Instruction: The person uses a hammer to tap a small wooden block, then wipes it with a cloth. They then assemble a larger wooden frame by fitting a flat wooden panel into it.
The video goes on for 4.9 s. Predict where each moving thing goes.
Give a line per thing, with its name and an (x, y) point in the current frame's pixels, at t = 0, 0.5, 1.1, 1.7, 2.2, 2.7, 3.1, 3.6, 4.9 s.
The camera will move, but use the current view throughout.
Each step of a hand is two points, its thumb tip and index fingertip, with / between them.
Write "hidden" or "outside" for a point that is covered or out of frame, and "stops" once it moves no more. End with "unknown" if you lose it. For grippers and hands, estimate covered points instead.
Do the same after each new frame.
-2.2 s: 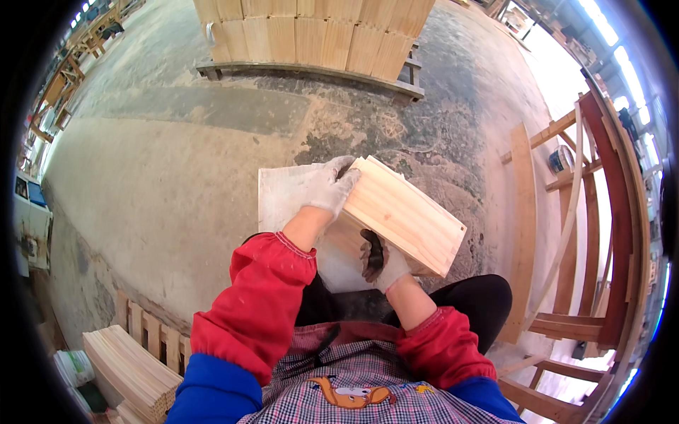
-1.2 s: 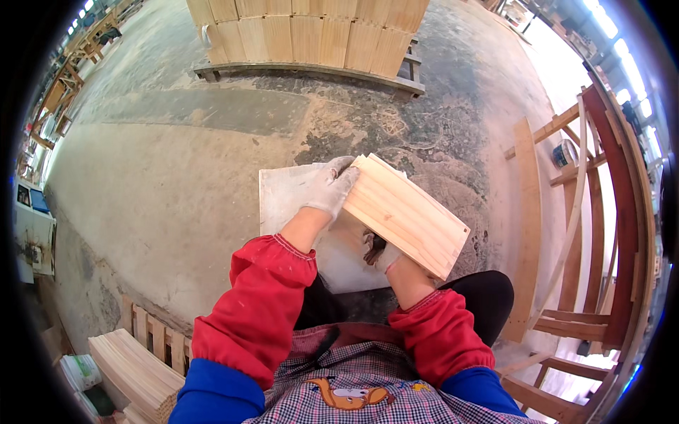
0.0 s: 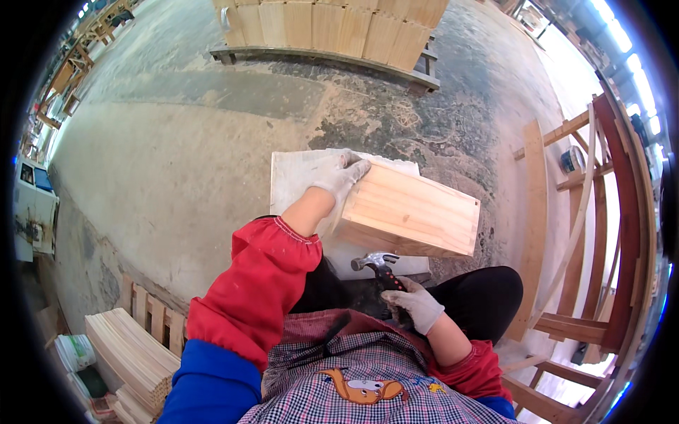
rectangular wooden drawer frame: (408, 212) (408, 211) (408, 211) (408, 207) (409, 211) (402, 215) (402, 215) (402, 215) (409, 171)
claw hammer with black grip: (386, 276) (389, 275) (400, 256) (395, 226) (441, 252) (410, 224) (188, 301) (259, 357) hidden
left hand: (368, 165)/(366, 167) (365, 199)/(371, 166) (366, 184)/(367, 166) (362, 172)/(363, 163) (364, 188)/(364, 160) (343, 190)/(359, 175) (195, 294)/(189, 290) (262, 358)/(244, 351) (430, 135)/(408, 138)
right hand: (386, 293)/(388, 290) (385, 293)/(387, 287) (397, 286)/(403, 256) (401, 255)/(408, 220) (432, 280)/(441, 250) (390, 284)/(412, 225) (400, 286)/(388, 262) (415, 294)/(408, 275) (491, 283)/(497, 265)

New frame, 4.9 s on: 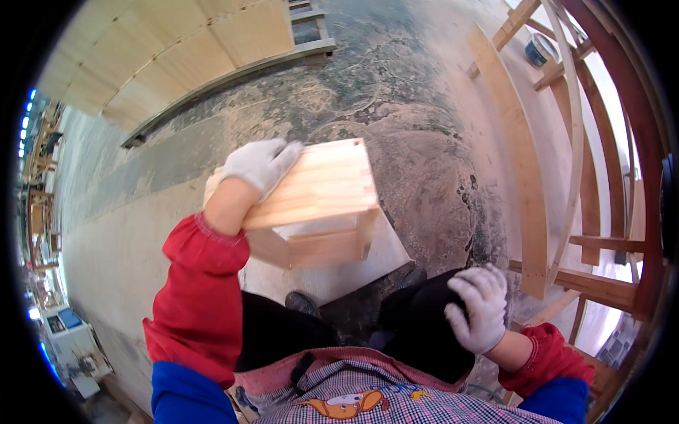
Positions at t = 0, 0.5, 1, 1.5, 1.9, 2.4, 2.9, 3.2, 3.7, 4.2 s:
rectangular wooden drawer frame: (302, 201) (311, 262) (329, 261) hidden hidden hidden hidden (657, 227) (649, 226) (649, 220)
left hand: (298, 150)/(284, 162) (294, 233)/(283, 233) (278, 245)/(262, 257) unknown
right hand: (452, 307)/(456, 282) (453, 292)/(453, 282) (497, 363)/(493, 340) unknown

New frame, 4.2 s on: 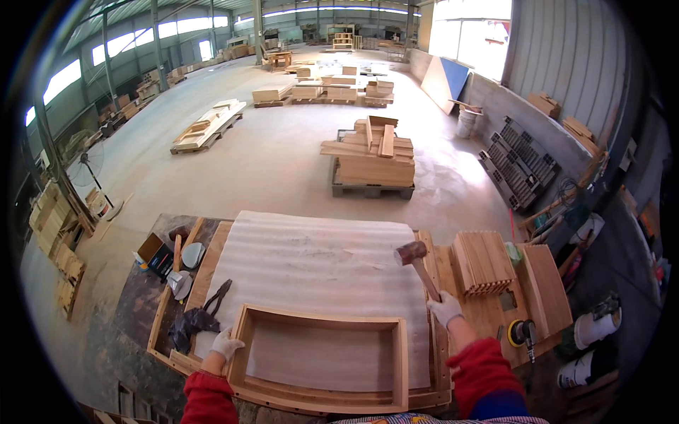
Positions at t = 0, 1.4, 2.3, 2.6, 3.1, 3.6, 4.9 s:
rectangular wooden drawer frame: (320, 357) (362, 352) (368, 353) (370, 351) (372, 351) (351, 349) (354, 314)
left hand: (243, 343)/(243, 327) (289, 360)/(275, 344) (365, 404)/(369, 377) (397, 401)/(402, 387) (400, 400)/(400, 391) (282, 358)/(273, 342) (192, 324)/(172, 234)
right hand: (433, 304)/(440, 298) (439, 356)/(449, 350) (458, 356)/(457, 351) (471, 378)/(466, 376) (466, 378)/(461, 376) (451, 365)/(446, 363) (405, 371)/(396, 362)

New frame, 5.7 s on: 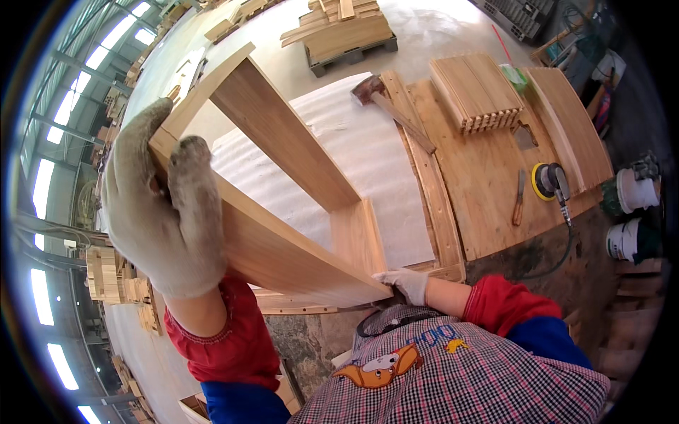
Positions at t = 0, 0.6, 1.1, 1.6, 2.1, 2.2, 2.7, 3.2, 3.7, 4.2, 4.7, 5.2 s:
rectangular wooden drawer frame: (281, 201) (297, 216) (344, 225) (350, 225) (350, 225) (351, 224) (352, 224) (355, 225) (344, 225) (348, 204) (502, 158) (510, 166)
left hand: (172, 148)/(161, 107) (166, 275)/(168, 253) (270, 277)/(252, 268) (366, 288)/(362, 260) (397, 283)/(396, 268) (397, 283)/(397, 268) (397, 282)/(398, 269) (397, 280)/(397, 263) (254, 278)/(257, 277) (169, 326)/(158, 261) (604, 127)/(589, 89) (623, 135)/(606, 80)
right hand: (373, 275)/(369, 278) (415, 245)/(419, 236) (432, 251)/(445, 237) (464, 238)/(470, 225) (470, 255)/(470, 240) (463, 266)/(457, 246) (454, 276)/(447, 267) (448, 249)/(449, 237) (424, 253)/(440, 226) (462, 243)/(457, 234) (486, 243)/(474, 242) (488, 240)/(476, 239)

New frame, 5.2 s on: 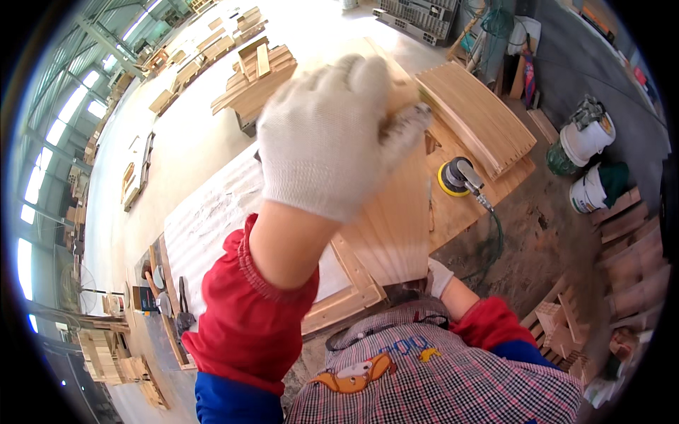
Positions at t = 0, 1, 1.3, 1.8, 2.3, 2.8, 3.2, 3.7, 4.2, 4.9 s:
rectangular wooden drawer frame: (377, 185) (270, 275) (272, 275) (273, 272) (271, 272) (276, 280) (277, 292) (203, 270) (264, 258) (270, 270)
left hand: (420, 110)/(383, 65) (206, 313)/(211, 310) (217, 313)/(218, 310) (320, 314)/(319, 297) (324, 314)/(320, 301) (334, 309)/(326, 300) (267, 284)/(280, 278) (163, 251)/(181, 222) (295, 299)/(298, 307) (305, 319)/(303, 306)
right hand: (410, 253)/(399, 255) (341, 271)/(354, 262) (342, 276)/(357, 263) (385, 260)/(389, 257) (364, 252)/(367, 249) (333, 235)/(336, 219) (346, 272)/(351, 258) (328, 329)/(327, 312) (362, 301)/(362, 288) (371, 289)/(372, 279)

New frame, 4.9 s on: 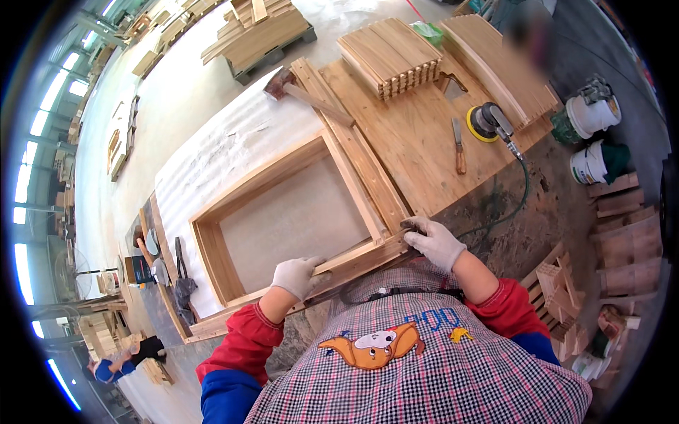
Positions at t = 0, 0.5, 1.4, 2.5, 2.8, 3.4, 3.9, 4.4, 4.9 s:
rectangular wooden drawer frame: (286, 220) (289, 221) (287, 224) (277, 249) stops
wooden-handled putty knife: (458, 146) (458, 146) (458, 161) (432, 167) (435, 169) (446, 189) (432, 170) (444, 176) (442, 209)
crumpled dark cloth: (185, 295) (185, 295) (185, 295) (185, 295) (185, 295) (190, 296) (177, 345) (338, 352) (345, 259)
left hand: (330, 276)/(324, 261) (339, 272)/(331, 261) (311, 285)/(299, 277) (222, 245)/(216, 224) (163, 288)/(161, 285) (198, 288)/(193, 285) (162, 360)/(159, 365) (329, 315)/(324, 301) (353, 234)/(339, 209)
right hand: (406, 237)/(403, 227) (407, 219)/(402, 212) (461, 174)/(461, 156) (444, 167)/(440, 160) (444, 174)/(444, 160) (452, 195)/(453, 181) (442, 178)/(439, 165) (454, 181)/(450, 171) (459, 213)/(454, 207)

